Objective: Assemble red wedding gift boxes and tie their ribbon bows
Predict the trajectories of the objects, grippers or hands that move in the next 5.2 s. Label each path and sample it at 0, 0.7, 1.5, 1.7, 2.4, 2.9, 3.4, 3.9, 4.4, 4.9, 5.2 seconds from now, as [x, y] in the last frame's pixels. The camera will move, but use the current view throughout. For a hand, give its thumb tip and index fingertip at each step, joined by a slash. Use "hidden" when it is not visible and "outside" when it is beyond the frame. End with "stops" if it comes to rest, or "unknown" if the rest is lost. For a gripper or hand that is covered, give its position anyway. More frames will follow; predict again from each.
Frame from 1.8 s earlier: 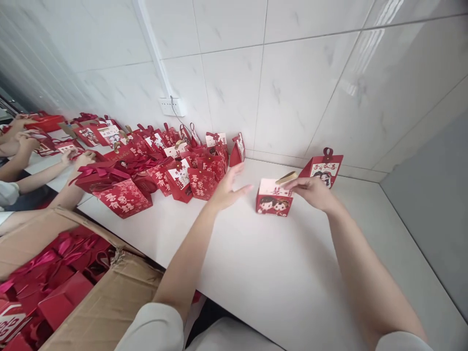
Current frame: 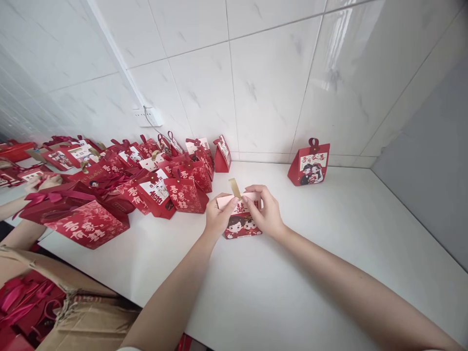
red and cream gift box with cartoon couple and gold ribbon: [242, 217] [244, 222] [243, 225] [243, 226] [239, 220] [239, 222] [240, 210] [241, 190] [242, 189] [251, 190] [244, 194]
left hand: [238, 199]/[236, 202] [236, 207]/[237, 207] [243, 209]/[241, 207] [246, 210]/[242, 208] [236, 202]/[234, 203] [237, 203]/[234, 204] [230, 197]/[231, 195] [226, 193]/[228, 198] [230, 196]/[233, 199] [236, 204]/[238, 199] [238, 204]/[237, 195]
right hand: [247, 199]/[247, 192] [246, 201]/[245, 200] [242, 203]/[246, 202] [242, 200]/[248, 202] [249, 195]/[246, 198] [243, 200]/[245, 203] [246, 199]/[246, 195] [255, 192]/[257, 189] [257, 192]/[251, 196] [266, 186]/[258, 192] [253, 200]/[253, 193]

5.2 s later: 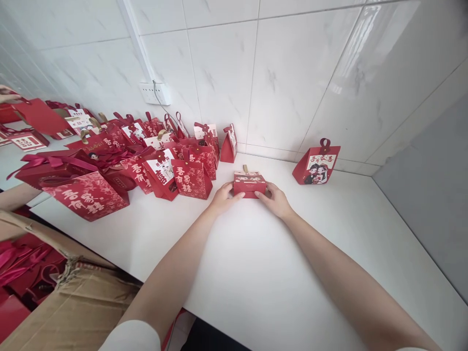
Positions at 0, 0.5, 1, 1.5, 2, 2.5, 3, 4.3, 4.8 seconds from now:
red and cream gift box with cartoon couple and gold ribbon: [249, 184] [249, 185] [253, 184] [252, 195] [250, 180] [253, 181] stops
left hand: [242, 193]/[242, 184] [238, 190]/[240, 183] [237, 190]/[238, 185] [239, 186]/[240, 193] stops
right hand: [258, 190]/[257, 184] [263, 187]/[261, 184] [261, 190]/[265, 190] [265, 183]/[268, 193] [267, 186]/[267, 188] [268, 185]/[269, 185] [271, 185]/[270, 178] [270, 184]/[267, 182] [271, 184]/[267, 183]

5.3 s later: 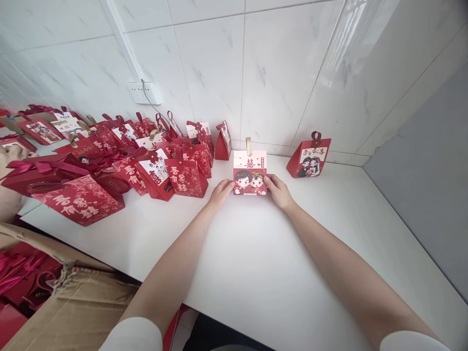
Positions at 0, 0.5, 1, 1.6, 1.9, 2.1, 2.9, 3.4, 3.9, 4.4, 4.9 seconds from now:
red and cream gift box with cartoon couple and gold ribbon: [250, 174] [250, 173] [249, 172] [248, 184] [249, 179] [249, 178] stops
left hand: [234, 183]/[236, 186] [238, 186]/[237, 187] [239, 187]/[238, 188] [244, 193]/[243, 178] [233, 182]/[232, 185] [241, 187]/[238, 188] [233, 179]/[233, 186] [236, 189]/[232, 189] [235, 190]/[232, 190] [234, 186]/[230, 187] unknown

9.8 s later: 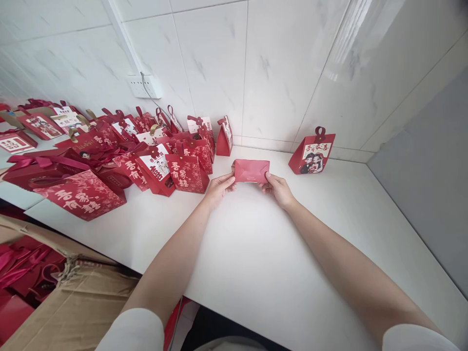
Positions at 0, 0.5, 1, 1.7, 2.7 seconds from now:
red and cream gift box with cartoon couple and gold ribbon: [251, 173] [248, 168] [239, 172] [248, 179] [206, 209]
left hand: [234, 179]/[237, 173] [241, 185]/[229, 164] [236, 178]/[228, 165] [225, 174]/[227, 171] [213, 212]/[206, 199]
right hand: [268, 173]/[260, 181] [252, 197]/[243, 200] [253, 189]/[252, 175] [274, 170]/[271, 167] [234, 227]/[224, 210]

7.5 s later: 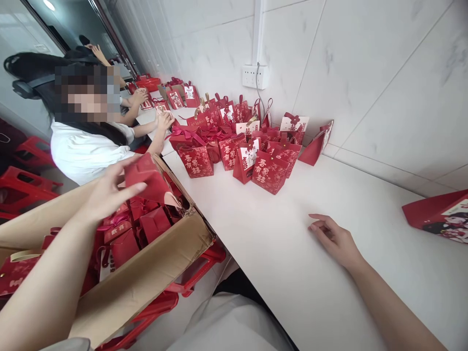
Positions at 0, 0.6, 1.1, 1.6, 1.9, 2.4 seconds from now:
red and cream gift box with cartoon couple and gold ribbon: [148, 181] [146, 183] [147, 188] [153, 187] [158, 186] [175, 202]
left hand: [147, 183]/[141, 159] [116, 171]/[141, 167] [128, 178]/[149, 183] unknown

